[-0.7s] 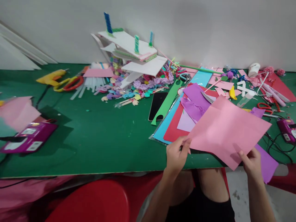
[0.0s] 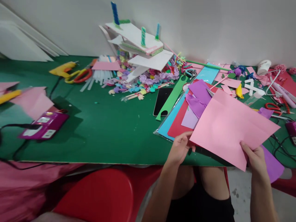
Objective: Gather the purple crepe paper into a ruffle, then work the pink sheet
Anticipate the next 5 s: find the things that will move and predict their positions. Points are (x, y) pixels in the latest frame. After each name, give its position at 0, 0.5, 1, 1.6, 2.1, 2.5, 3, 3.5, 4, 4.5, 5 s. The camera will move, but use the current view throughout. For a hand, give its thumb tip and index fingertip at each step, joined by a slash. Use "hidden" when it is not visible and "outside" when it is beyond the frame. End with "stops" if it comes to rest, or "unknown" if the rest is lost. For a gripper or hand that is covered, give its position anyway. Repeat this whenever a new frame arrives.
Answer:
left hand: (187, 136)/(196, 136) (189, 138)/(195, 133) (197, 138)/(194, 139) (189, 133)/(191, 136) (190, 133)/(192, 138) (191, 133)/(191, 137) (188, 133)/(190, 140) (187, 134)/(190, 140) (189, 133)/(190, 141) (190, 133)/(192, 137) (188, 132)/(190, 141)

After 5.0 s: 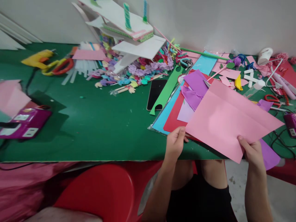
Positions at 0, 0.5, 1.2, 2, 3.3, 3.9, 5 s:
pink paper sheet: (231, 121) (231, 121) (195, 156) (209, 156) (212, 151) stops
left hand: (185, 126)/(187, 135) (184, 126)/(188, 133) (196, 121)/(191, 122) (206, 126)/(205, 128) (205, 125)/(204, 129) (205, 126)/(203, 132) (206, 126)/(201, 133)

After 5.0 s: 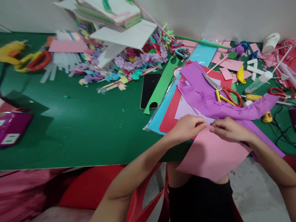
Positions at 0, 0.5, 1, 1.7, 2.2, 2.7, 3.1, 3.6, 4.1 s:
left hand: (206, 124)/(202, 132) (208, 126)/(206, 130) (209, 130)/(207, 132) (206, 122)/(204, 130) (209, 126)/(208, 129) (210, 124)/(206, 129) (208, 121)/(204, 129) (211, 126)/(208, 130) (211, 131)/(208, 132)
right hand: (210, 130)/(218, 135) (210, 130)/(216, 135) (211, 131)/(211, 135) (210, 129)/(217, 134) (211, 130)/(215, 135) (210, 131)/(218, 135) (211, 131)/(220, 134) (210, 131)/(216, 135) (210, 132)/(211, 133)

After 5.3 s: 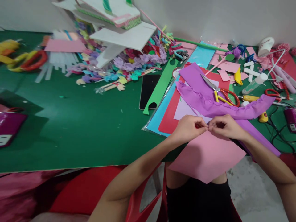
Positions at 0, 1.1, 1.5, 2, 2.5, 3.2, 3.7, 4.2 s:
left hand: (206, 128)/(206, 131) (208, 126)/(206, 130) (208, 125)/(205, 130) (207, 124)/(198, 132) (207, 130)/(207, 133) (207, 132)/(206, 134) (206, 131)/(203, 139) (209, 133)/(207, 136)

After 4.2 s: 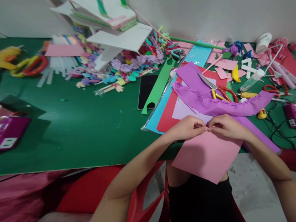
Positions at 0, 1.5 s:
pink paper sheet: (209, 154) (204, 139)
left hand: (207, 131)/(205, 134) (199, 119)/(201, 118)
right hand: (209, 129)/(209, 131) (216, 119)/(213, 120)

